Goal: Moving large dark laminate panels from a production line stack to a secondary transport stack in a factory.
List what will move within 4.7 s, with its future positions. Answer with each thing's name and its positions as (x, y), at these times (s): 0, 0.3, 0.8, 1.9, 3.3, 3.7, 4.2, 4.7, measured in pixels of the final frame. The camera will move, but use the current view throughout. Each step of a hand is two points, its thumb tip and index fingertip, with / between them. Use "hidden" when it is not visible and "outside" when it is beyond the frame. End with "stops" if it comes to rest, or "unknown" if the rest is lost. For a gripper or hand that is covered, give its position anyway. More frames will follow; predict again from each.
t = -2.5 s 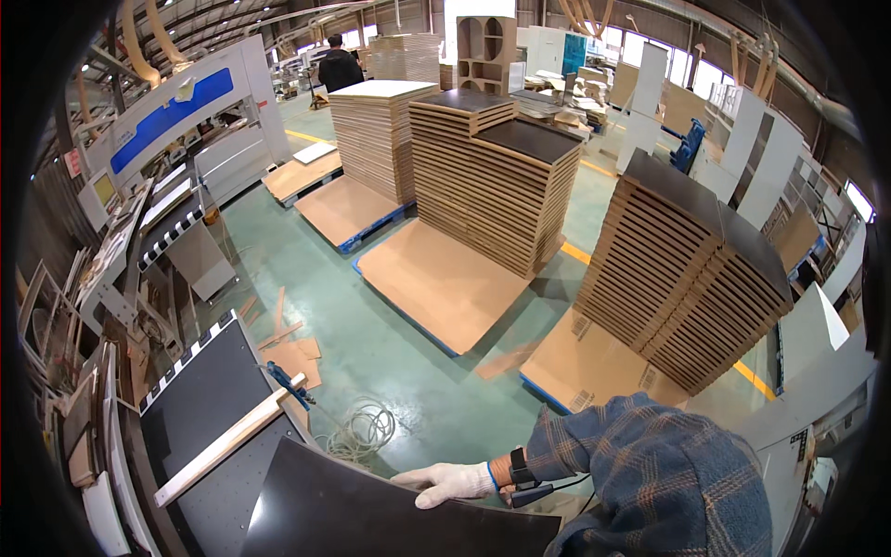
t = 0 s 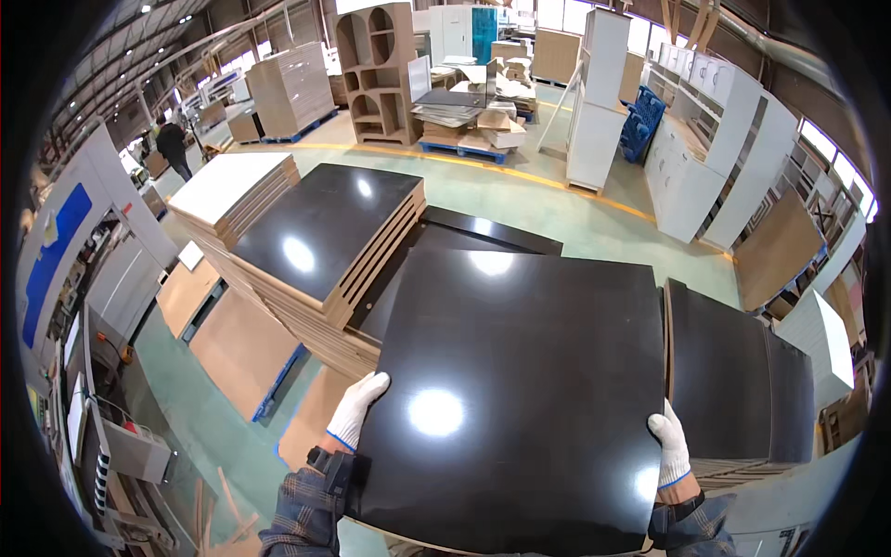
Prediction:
bundle of dark laminate panels: (515, 397) (499, 318) (485, 281) (485, 315) (453, 295) (460, 280) (455, 288) (461, 287)
left hand: (381, 378)/(396, 372) (403, 290)/(413, 296) (404, 260)/(410, 267) (387, 374)/(364, 377) (375, 355)/(360, 367) (342, 335)/(336, 348) (353, 332)/(337, 349) (346, 331)/(336, 344)
right hand: (653, 418)/(639, 390) (628, 351)/(620, 339) (589, 315)/(584, 311) (599, 298)/(583, 309) (592, 270)/(591, 291) (509, 200)/(520, 205) (484, 204)/(497, 216) (510, 218)/(521, 215)

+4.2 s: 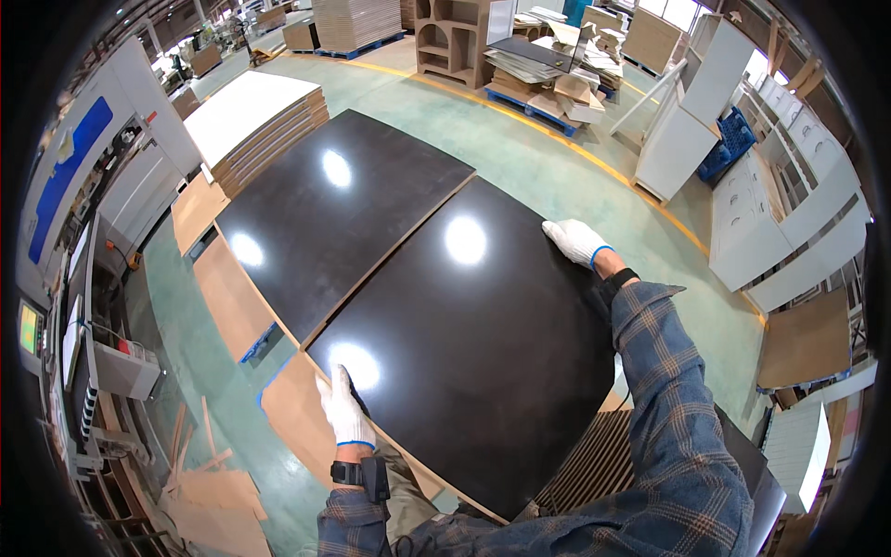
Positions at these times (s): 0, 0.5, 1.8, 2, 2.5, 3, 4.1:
bundle of dark laminate panels: (473, 341) (481, 345) (451, 370) (478, 398) (507, 392) (539, 373) (526, 360)
left hand: (337, 366)/(319, 367) (329, 359)/(320, 358) (399, 415)/(358, 373) (361, 402)/(324, 377) (388, 440)/(384, 399) (386, 429)/(385, 388) (375, 415)/(376, 373)
right hand: (543, 224)/(554, 239) (570, 261)/(584, 254) (515, 499)/(552, 475) (497, 496)/(556, 473) (466, 489)/(483, 480) (434, 477)/(440, 469) (407, 479)/(414, 471)

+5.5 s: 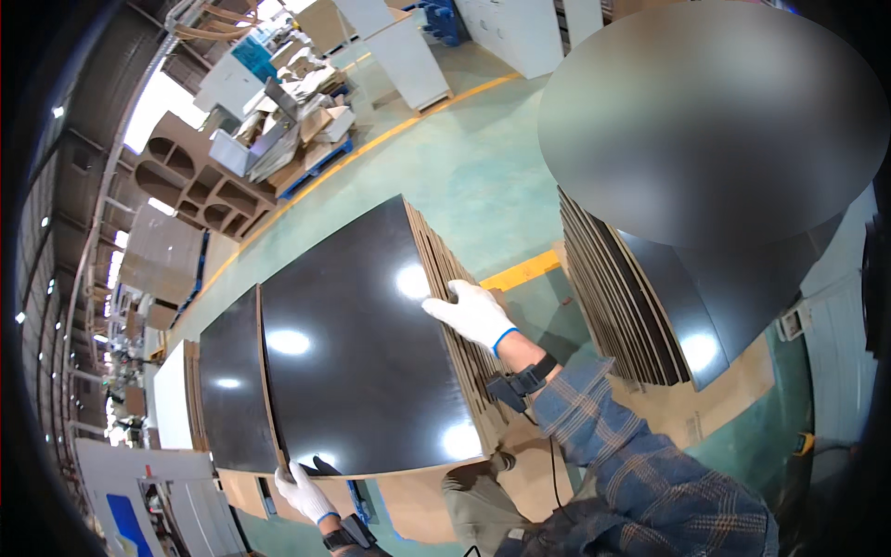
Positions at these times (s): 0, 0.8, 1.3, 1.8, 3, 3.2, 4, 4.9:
bundle of dark laminate panels: (355, 348) (359, 353) (361, 355) (376, 336) (660, 235) (683, 241) hidden hidden
dark laminate panel with edge rails: hidden hidden hidden hidden (373, 352) (373, 352) (373, 352) (404, 335)
left hand: (288, 465)/(277, 468) (310, 467)/(325, 454) (332, 478)/(320, 485) (286, 388)/(302, 398) (516, 193)/(535, 211) (580, 178)/(591, 205) (504, 297)/(509, 308) (438, 431)/(457, 442)
right hand: (423, 305)/(450, 291) (420, 312)/(442, 306) (456, 294)/(458, 286) (438, 301)/(453, 288) (792, 208)/(771, 210) (800, 233)/(778, 239) unknown

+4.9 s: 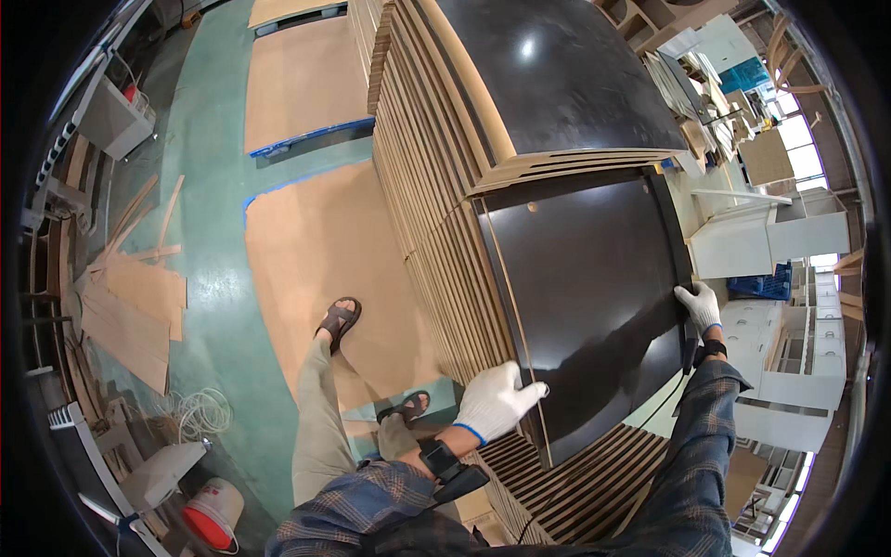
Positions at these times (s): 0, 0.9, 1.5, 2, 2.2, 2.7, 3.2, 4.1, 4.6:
dark laminate panel with edge rails: (592, 299) (790, 297) hidden (800, 400) (736, 369) (672, 307) (623, 287) (601, 288) (589, 281)
left hand: (546, 389)/(514, 394) (647, 431)/(622, 410) (855, 241)/(800, 203) (812, 244)/(801, 257) (696, 240)/(702, 247) (642, 215)/(645, 225) (519, 212)/(536, 235) (534, 233)/(518, 192) (501, 216)/(477, 178)

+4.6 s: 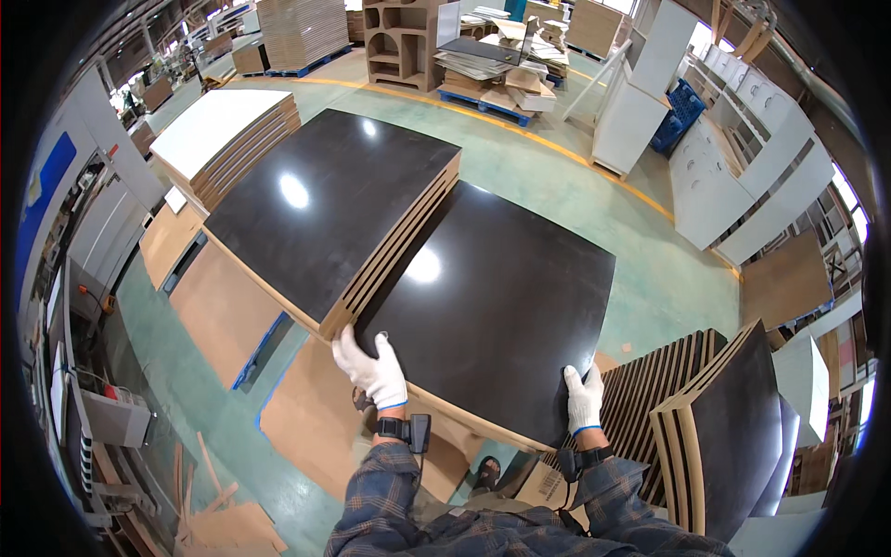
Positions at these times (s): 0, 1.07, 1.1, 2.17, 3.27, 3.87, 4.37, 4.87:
dark laminate panel with edge rails: (494, 306) (496, 337) (502, 336) (551, 322) (546, 320) (520, 302) (512, 302) (480, 325)
left hand: (380, 337)/(345, 329) (406, 357)/(381, 373) (417, 360)/(391, 377) (381, 358)/(383, 354) (366, 349)/(382, 346) (432, 392)/(442, 393) (438, 399)/(450, 399) (447, 398)/(442, 408)
right hand: (570, 368)/(578, 357) (563, 364)/(578, 349) (566, 364)/(581, 348) (543, 361)/(569, 351) (537, 358)/(566, 349) (583, 238)/(585, 255) (584, 239)/(588, 255) (599, 248)/(611, 246)

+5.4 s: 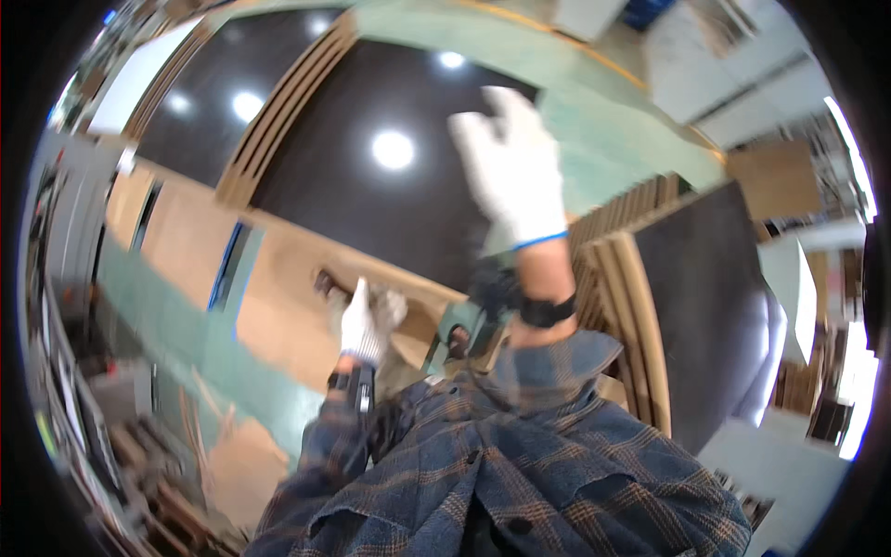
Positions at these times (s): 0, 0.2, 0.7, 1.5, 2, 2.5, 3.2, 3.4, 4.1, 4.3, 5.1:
bundle of dark laminate panels: (696, 313) (696, 313) (682, 302) (653, 305) (507, 202) (416, 163) (410, 172) (409, 164) (376, 147) (364, 153) (386, 135)
left hand: (368, 280)/(392, 284) (451, 275)/(460, 256) (651, 197)/(637, 192) (642, 218)/(645, 205) (379, 150)/(395, 132) (308, 137)/(322, 125) (292, 281)/(280, 268) (292, 229)/(302, 228) (245, 210)/(268, 213) (242, 213)/(265, 213) (238, 211)/(268, 212)
right hand: (459, 129)/(492, 96) (460, 275)/(520, 167) (711, 411)/(691, 405) (714, 408)/(693, 391) (668, 311)/(656, 292) (563, 222)/(558, 215) (558, 191)/(541, 195) (550, 189)/(540, 188) (499, 177)/(505, 176) (495, 178)/(502, 178) (428, 328)/(453, 282)

